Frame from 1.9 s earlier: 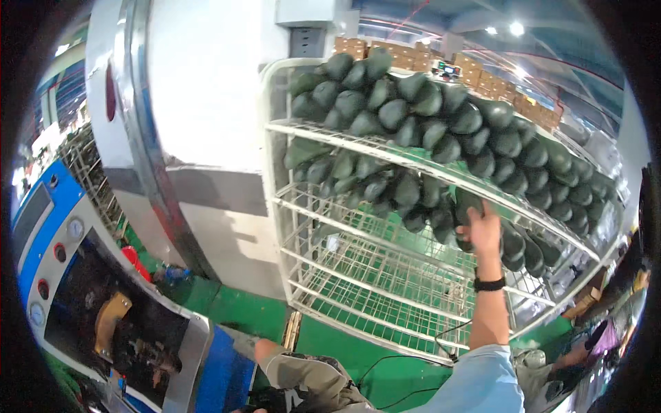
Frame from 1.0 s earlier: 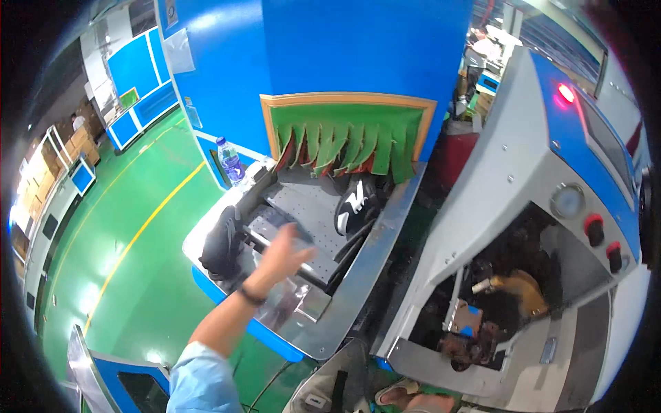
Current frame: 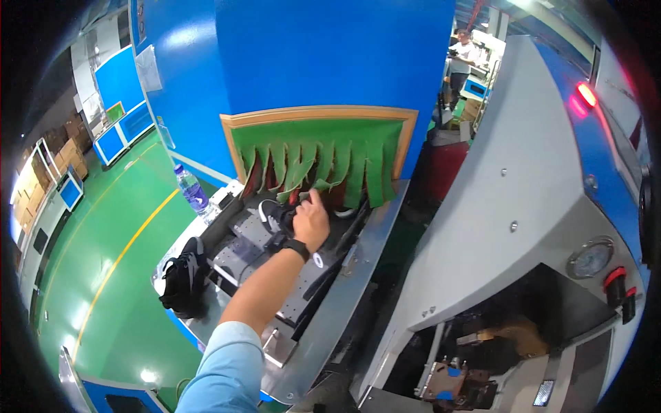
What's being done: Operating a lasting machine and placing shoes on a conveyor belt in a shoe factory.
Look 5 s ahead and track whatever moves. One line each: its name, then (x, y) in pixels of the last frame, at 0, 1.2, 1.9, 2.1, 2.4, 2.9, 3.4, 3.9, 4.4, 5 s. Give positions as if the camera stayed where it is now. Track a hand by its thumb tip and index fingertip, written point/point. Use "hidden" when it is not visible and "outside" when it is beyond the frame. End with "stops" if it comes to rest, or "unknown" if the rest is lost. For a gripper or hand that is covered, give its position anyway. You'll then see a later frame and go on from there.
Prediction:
black sneaker with white logo: (284, 217) (280, 345) (284, 329) (285, 330) (281, 347) (270, 361) (271, 352) (287, 333) (285, 332) outside
black sneaker with white logo: hidden (233, 343) (244, 348) (247, 348) (247, 349) (246, 354) (239, 346) (238, 339) (237, 338) outside
left hand: (319, 217)/(311, 191) (270, 377)/(264, 359) (237, 329)/(241, 328) (240, 324)/(241, 324) (240, 329)/(242, 328) (253, 345)/(254, 329) (246, 334)/(246, 332) (288, 367)/(265, 346) (281, 386)/(267, 373) outside
right hand: outside outside (307, 326)/(315, 300) (307, 316)/(308, 305) (294, 327)/(297, 319) (273, 349)/(274, 341) (280, 348)/(287, 333) (315, 346)/(312, 326) (306, 344)/(313, 329) (320, 323)/(321, 310)

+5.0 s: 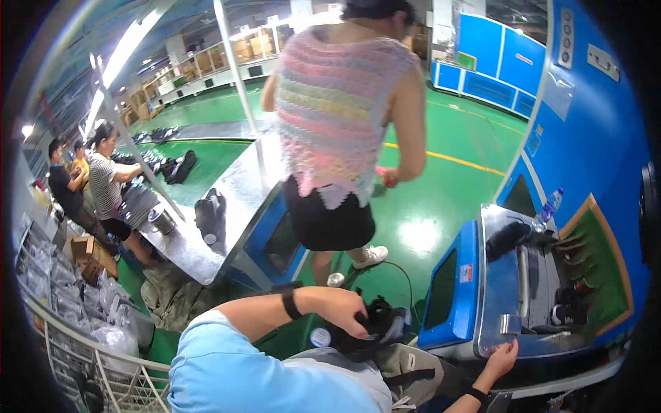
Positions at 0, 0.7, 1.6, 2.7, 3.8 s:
black sneaker with white logo: (380, 330) (197, 156) hidden hidden hidden
black sneaker with white logo: (367, 315) (184, 152) hidden hidden hidden
black sneaker with white logo: hidden hidden (562, 289) outside outside
left hand: (368, 337)/(356, 325) (193, 157)/(187, 154) (557, 299)/(554, 286) (442, 403)/(453, 393) outside
right hand: (509, 343)/(514, 340) (506, 348)/(512, 345) outside outside unknown

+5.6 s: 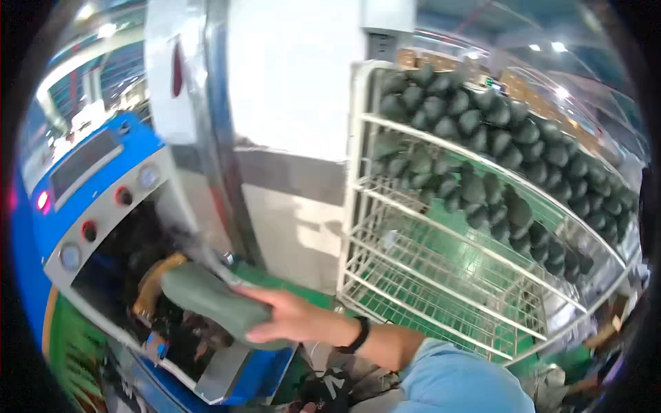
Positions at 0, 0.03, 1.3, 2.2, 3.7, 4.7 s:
black sneaker with white logo: (328, 390) (331, 388) outside hidden hidden hidden
black sneaker with white logo: (121, 390) (121, 390) (121, 390) (121, 390) outside (220, 316)
green shoe last: (222, 305) (242, 301) hidden hidden hidden hidden
right hand: (255, 334)/(234, 291) (281, 335)/(261, 286) (419, 257)/(420, 249) (263, 393)/(254, 390) outside/(232, 408) (226, 314)/(204, 269)

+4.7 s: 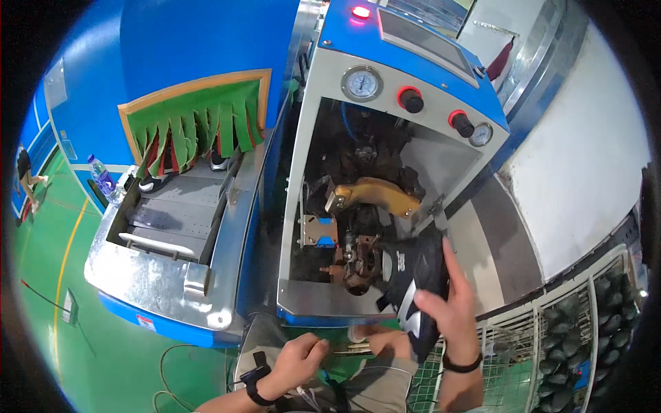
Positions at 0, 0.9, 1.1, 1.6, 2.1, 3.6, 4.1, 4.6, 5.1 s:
black sneaker with white logo: (416, 289) (412, 235) (410, 239) (371, 378) (357, 372) (113, 248) (114, 254) stops
black sneaker with white logo: (153, 183) (153, 183) (153, 183) (153, 183) (153, 183) (153, 183) (160, 183) (219, 220) (361, 369)
green shoe last: hidden hidden hidden (391, 253) (434, 295) hidden hidden hidden hidden
left hand: (327, 344)/(319, 352) (324, 357)/(320, 360) (353, 361)/(350, 361) (363, 349)/(378, 353) (327, 370)/(328, 364) (115, 262)/(108, 261) (172, 182)/(148, 170) (220, 257)/(195, 232) (336, 382)/(327, 374)
right hand: (420, 293)/(440, 241) (387, 224)/(404, 178) (397, 239)/(424, 180) (379, 402)/(389, 343) (432, 347)/(476, 309) unknown

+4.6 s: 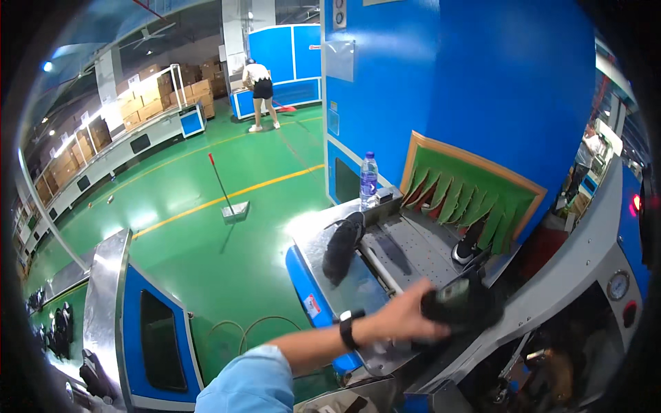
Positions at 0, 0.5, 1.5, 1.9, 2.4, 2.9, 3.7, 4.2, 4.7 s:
black sneaker with white logo: (463, 305) outside (538, 411) (545, 410) outside outside hidden (427, 351) (351, 244)
left hand: (443, 333)/(438, 297) outside outside outside outside outside outside (375, 340)/(394, 320) (325, 264)/(314, 258)
right hand: outside outside (541, 405)/(579, 370) (549, 407)/(591, 377) outside outside unknown

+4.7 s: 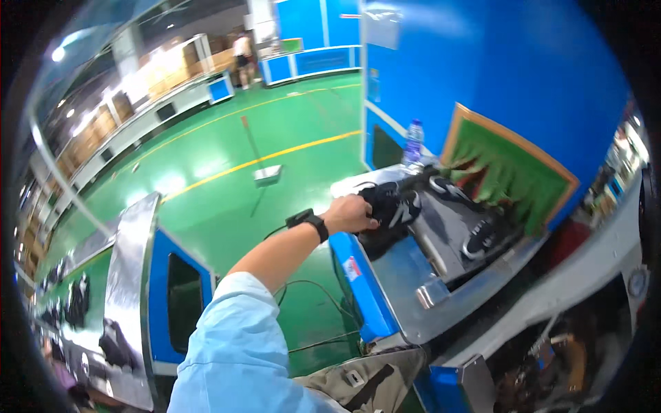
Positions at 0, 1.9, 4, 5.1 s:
black sneaker with white logo: (485, 237) (487, 235) hidden outside
left hand: (365, 225)/(353, 219) (487, 242)/(478, 230) outside outside

